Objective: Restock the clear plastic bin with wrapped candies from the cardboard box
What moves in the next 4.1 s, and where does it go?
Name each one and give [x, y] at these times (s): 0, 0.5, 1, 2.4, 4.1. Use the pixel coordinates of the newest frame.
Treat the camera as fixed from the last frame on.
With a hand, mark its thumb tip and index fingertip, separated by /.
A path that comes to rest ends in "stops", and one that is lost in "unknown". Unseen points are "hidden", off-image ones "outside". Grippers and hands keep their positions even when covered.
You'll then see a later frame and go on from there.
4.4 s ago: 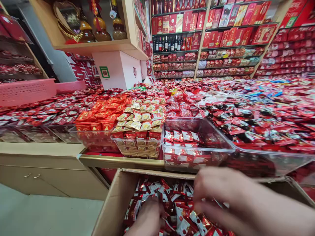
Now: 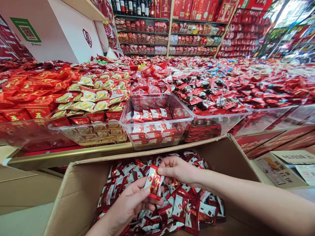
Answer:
red and white wrapped candy: [155, 182] [149, 189] [150, 184] [164, 116] [166, 113]
left hand: [151, 185]/[160, 179] [157, 188]/[155, 179] [150, 185]/[151, 171] [146, 181]/[146, 173] unknown
right hand: [156, 172]/[161, 175] [153, 181]/[153, 180] [156, 178]/[156, 178] [164, 132]/[168, 129] [175, 178]/[171, 179]

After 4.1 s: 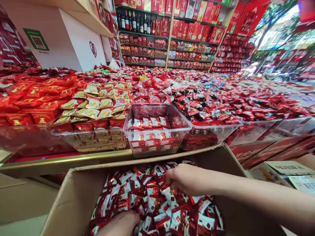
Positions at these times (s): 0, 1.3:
right hand: [175, 187]/[171, 189] [166, 190]/[165, 188]

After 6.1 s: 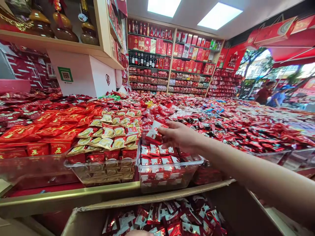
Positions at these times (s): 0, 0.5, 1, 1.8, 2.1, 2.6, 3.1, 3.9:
red and white wrapped candy: [156, 132] [147, 147] stops
red and white wrapped candy: hidden hidden hidden outside outside [158, 224] [160, 222] outside
right hand: [156, 135]/[158, 136] [143, 148]/[148, 145] [146, 149]/[153, 149] outside outside [165, 216]/[166, 222] outside/[165, 218] outside/[165, 232]

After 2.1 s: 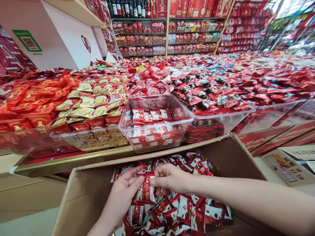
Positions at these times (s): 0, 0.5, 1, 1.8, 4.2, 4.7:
red and white wrapped candy: [147, 188] [146, 175] [148, 174] [148, 185] [146, 115] [146, 115]
left hand: [144, 177]/[143, 168] [147, 184]/[149, 173] [148, 180]/[142, 166] [148, 187]/[151, 179] unknown
right hand: [147, 185]/[155, 184] [150, 169]/[153, 173] [153, 186]/[154, 170] [153, 187]/[154, 179] [146, 115]/[148, 116] [140, 105]/[141, 103]

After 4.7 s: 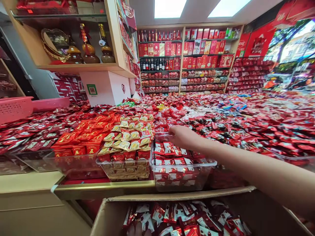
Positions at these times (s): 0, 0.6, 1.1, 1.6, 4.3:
red and white wrapped candy: hidden hidden [169, 223] outside [180, 151]
right hand: [170, 142]/[170, 140] outside [177, 216]/[179, 219] outside [177, 157]/[176, 155]

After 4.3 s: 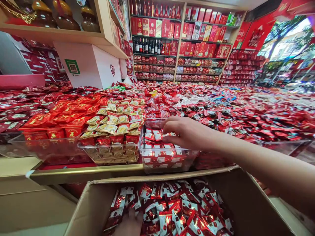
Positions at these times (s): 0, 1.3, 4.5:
red and white wrapped candy: hidden [163, 206] [179, 133]
left hand: [132, 233]/[142, 215] [158, 203]/[159, 197] outside
right hand: [165, 140]/[165, 139] [167, 204]/[165, 207] [213, 222]/[206, 215]

